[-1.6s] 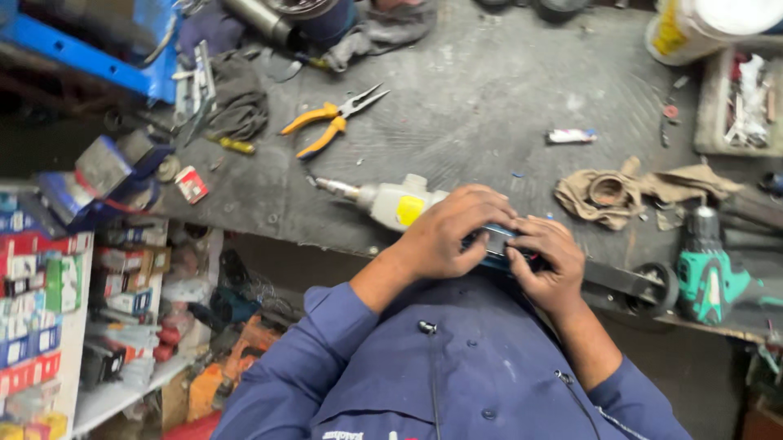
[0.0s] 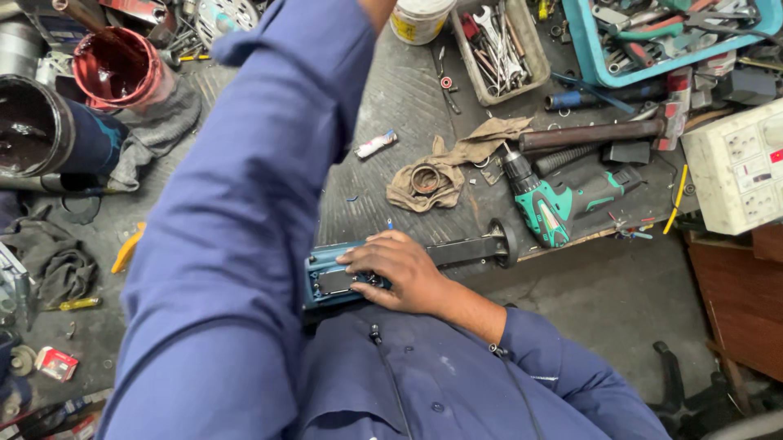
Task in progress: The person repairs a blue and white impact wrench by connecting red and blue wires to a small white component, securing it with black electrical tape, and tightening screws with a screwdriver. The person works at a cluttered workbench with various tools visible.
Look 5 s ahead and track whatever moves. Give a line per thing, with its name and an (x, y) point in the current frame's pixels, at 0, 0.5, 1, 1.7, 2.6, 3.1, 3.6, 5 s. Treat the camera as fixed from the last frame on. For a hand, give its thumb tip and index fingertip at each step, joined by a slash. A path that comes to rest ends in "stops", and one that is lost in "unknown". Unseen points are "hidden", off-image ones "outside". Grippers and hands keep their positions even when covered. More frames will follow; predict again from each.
orange-handled screwdriver: hidden (144, 167) (175, 336) (216, 333) (216, 343) (237, 352) (216, 350) (234, 395)
blue and white impact wrench: (343, 273) (344, 259) (350, 254) (342, 254) (342, 258) (341, 258) (341, 259) (350, 263)
right hand: (356, 289)/(351, 269) (356, 273)/(354, 246) (373, 258)/(370, 247) (365, 256)/(362, 247) (363, 258)/(360, 249) (361, 259)/(358, 250) (362, 263)/(359, 254) (365, 274)/(362, 267)

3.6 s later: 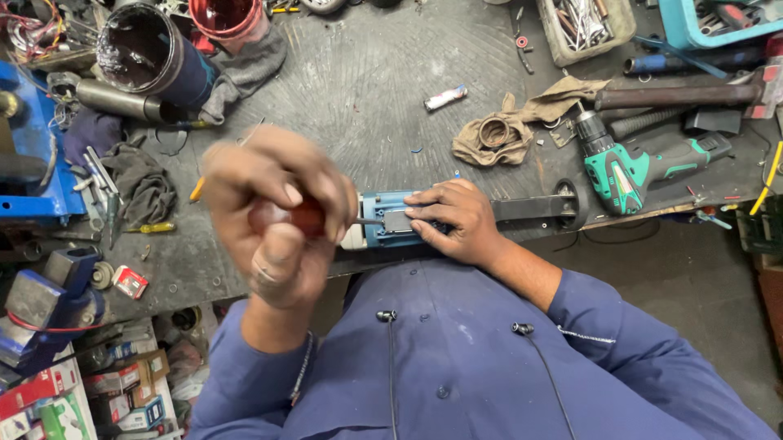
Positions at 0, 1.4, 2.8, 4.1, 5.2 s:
orange-handled screwdriver: (308, 219) (324, 255) (314, 239) (288, 221) (317, 227)
blue and white impact wrench: (394, 219) (403, 223) (380, 223) (375, 218) (372, 221)
left hand: (268, 205)/(332, 196) (301, 280)/(327, 288) (279, 207)/(274, 215) (215, 136)/(226, 148) (232, 126)/(246, 139)
right hand: (414, 225)/(412, 215) (417, 236)/(415, 227) (390, 246)/(390, 220) (384, 241)/(384, 214) (384, 244)/(382, 218)

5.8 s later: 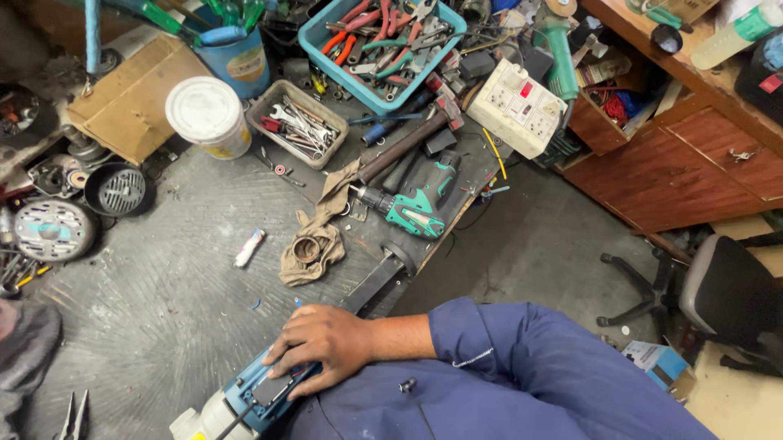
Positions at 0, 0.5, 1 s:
blue and white impact wrench: (269, 386) (268, 383) (291, 369)
left hand: (26, 426)/(61, 420) (32, 413)/(72, 405) outside
right hand: (296, 400)/(276, 380) (295, 396)/(275, 375) (317, 380)/(297, 359)

